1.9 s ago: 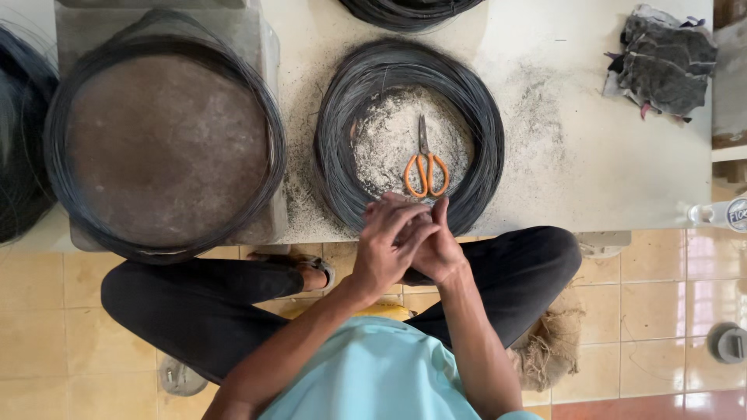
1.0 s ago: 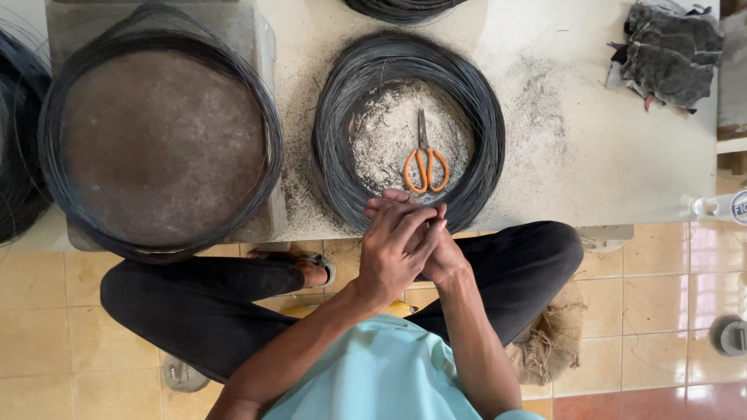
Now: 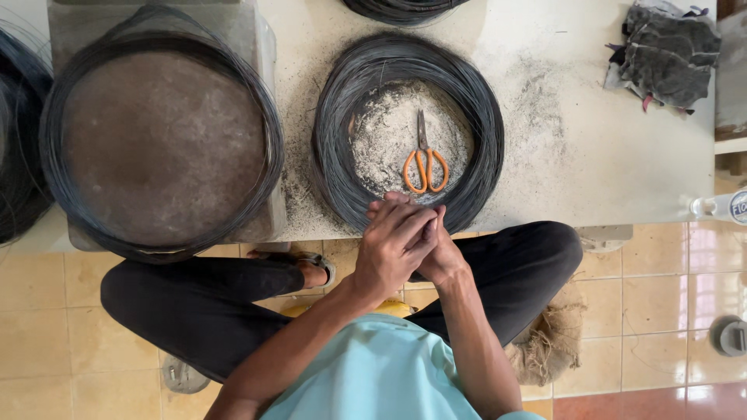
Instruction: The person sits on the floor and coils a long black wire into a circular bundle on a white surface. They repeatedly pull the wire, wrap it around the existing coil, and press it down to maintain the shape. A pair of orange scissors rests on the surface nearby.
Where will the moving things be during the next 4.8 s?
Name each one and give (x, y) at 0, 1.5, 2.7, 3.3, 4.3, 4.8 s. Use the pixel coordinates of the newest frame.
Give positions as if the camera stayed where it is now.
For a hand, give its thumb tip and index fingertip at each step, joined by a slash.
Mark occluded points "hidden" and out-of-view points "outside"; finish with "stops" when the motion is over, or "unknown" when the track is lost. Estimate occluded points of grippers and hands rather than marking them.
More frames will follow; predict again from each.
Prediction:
left hand: (435, 220)/(439, 215) (434, 223)/(434, 212) (373, 247)/(377, 219) (369, 237)/(377, 219) (376, 201)/(390, 193) (384, 221)/(386, 208)
right hand: (442, 203)/(389, 193) (438, 197)/(383, 202) (416, 225)/(418, 207) (407, 245)/(409, 238) (509, 189)/(493, 196) (508, 172)/(495, 169)

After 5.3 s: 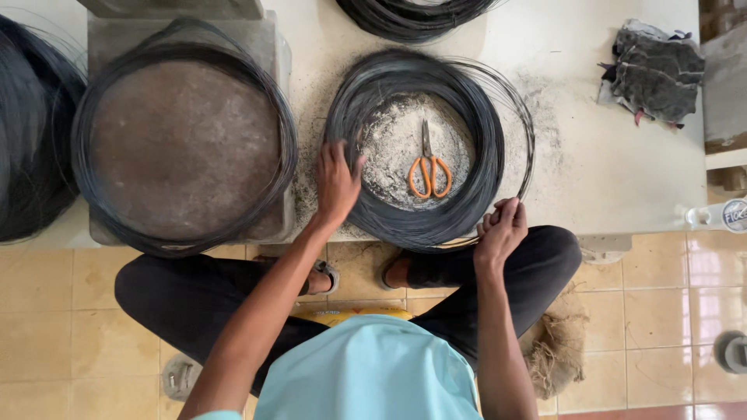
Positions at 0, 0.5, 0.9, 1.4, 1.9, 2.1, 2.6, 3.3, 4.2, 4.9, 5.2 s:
left hand: (367, 157)/(351, 147) (354, 138)/(341, 129) (347, 122)/(345, 119) (335, 113)/(348, 111) (337, 118)/(351, 118) (332, 121)/(344, 121) (380, 143)/(363, 117) (421, 237)/(431, 226) (413, 242)/(431, 228) (430, 220)/(437, 211) (428, 224)/(435, 212)
right hand: (517, 199)/(497, 207) (545, 207)/(523, 213) (557, 191)/(533, 198) (507, 190)/(506, 196) (474, 189)/(474, 197) (471, 194)/(474, 198) (467, 204)/(467, 200) (466, 208)/(468, 198) (466, 200)/(482, 195) (467, 213)/(461, 211) (457, 208)/(454, 205)

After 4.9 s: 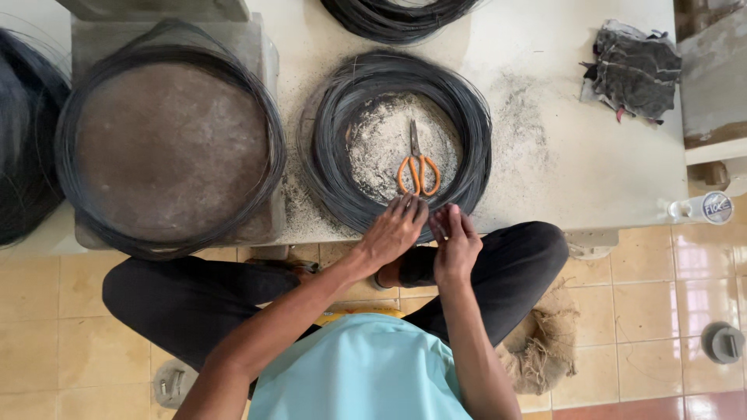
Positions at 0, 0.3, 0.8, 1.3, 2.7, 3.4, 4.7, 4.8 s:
left hand: (417, 216)/(424, 206) (414, 220)/(422, 208) (424, 231)/(431, 212) (419, 234)/(427, 215) (421, 230)/(429, 213) (422, 226)/(428, 212) (414, 232)/(425, 220) (413, 232)/(424, 221)
right hand: (453, 208)/(447, 207) (442, 204)/(440, 201) (450, 195)/(442, 212) (457, 206)/(468, 202) (465, 196)/(446, 199) (468, 198)/(454, 196) (458, 199)/(453, 205) (468, 196)/(453, 205)

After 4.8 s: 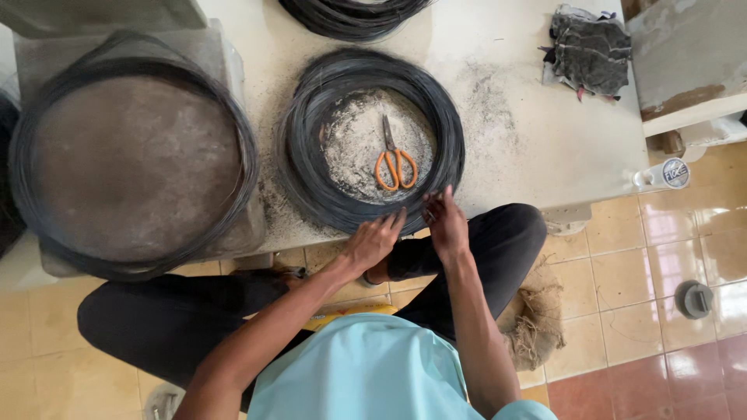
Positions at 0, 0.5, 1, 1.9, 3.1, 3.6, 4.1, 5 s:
left hand: (394, 226)/(404, 214) (389, 234)/(399, 223) (383, 231)/(396, 221) (314, 110)/(264, 64) (337, 131)/(337, 118) (350, 135)/(351, 128) (346, 136)/(350, 141) (360, 123)/(368, 109)
right hand: (444, 186)/(431, 195) (438, 187)/(430, 196) (451, 144)/(451, 142) (494, 173)/(482, 173) (362, 122)/(358, 116) (369, 108)/(363, 93) (406, 94)/(388, 75) (382, 130)/(375, 130)

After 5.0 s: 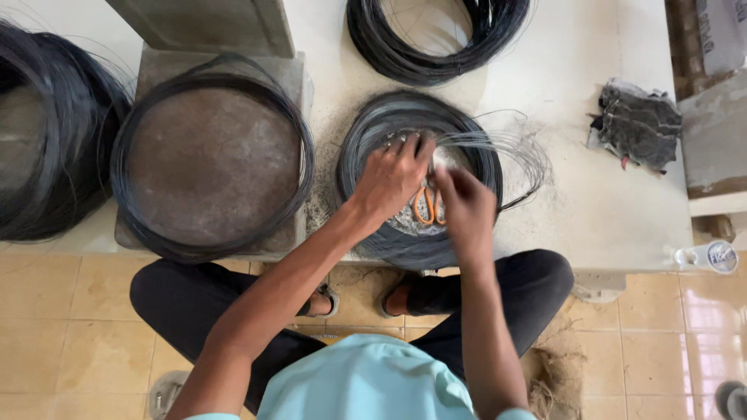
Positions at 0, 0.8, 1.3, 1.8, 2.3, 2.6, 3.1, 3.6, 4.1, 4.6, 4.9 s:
left hand: (420, 153)/(430, 142) (420, 165)/(430, 156) (422, 167)/(425, 154) (399, 162)/(403, 149) (380, 169)/(380, 184) (384, 196)/(385, 203) (376, 196)/(382, 201) (391, 201)/(388, 195) (401, 210)/(414, 208) (400, 206)/(386, 214) (400, 199)/(398, 200)
right hand: (441, 162)/(433, 161) (436, 171)/(438, 166) (451, 158)/(445, 133) (476, 198)/(515, 201) (498, 132)/(517, 122) (393, 226)/(400, 228) (393, 248)/(386, 223) (405, 235)/(407, 207) (395, 234)/(390, 218) (385, 243)/(381, 227) (388, 241)/(384, 225)

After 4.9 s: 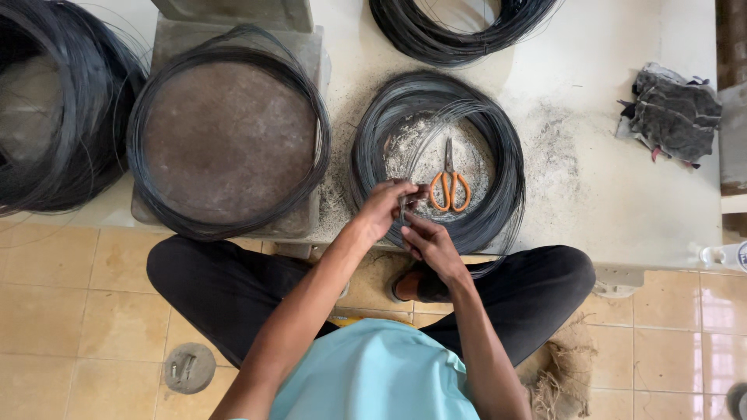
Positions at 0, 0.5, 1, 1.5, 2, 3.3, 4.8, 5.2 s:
left hand: (416, 186)/(414, 187) (394, 187)/(401, 159) (400, 186)/(422, 165) (418, 174)/(394, 163) (400, 185)/(403, 155) (406, 185)/(415, 157) (400, 172)/(399, 148) (397, 174)/(394, 153)
right hand: (402, 229)/(398, 212) (395, 229)/(387, 214) (396, 231)/(389, 215) (393, 233)/(388, 218) (390, 232)/(384, 229) (394, 233)/(390, 234) (390, 232)/(387, 217) (496, 238)/(532, 244)

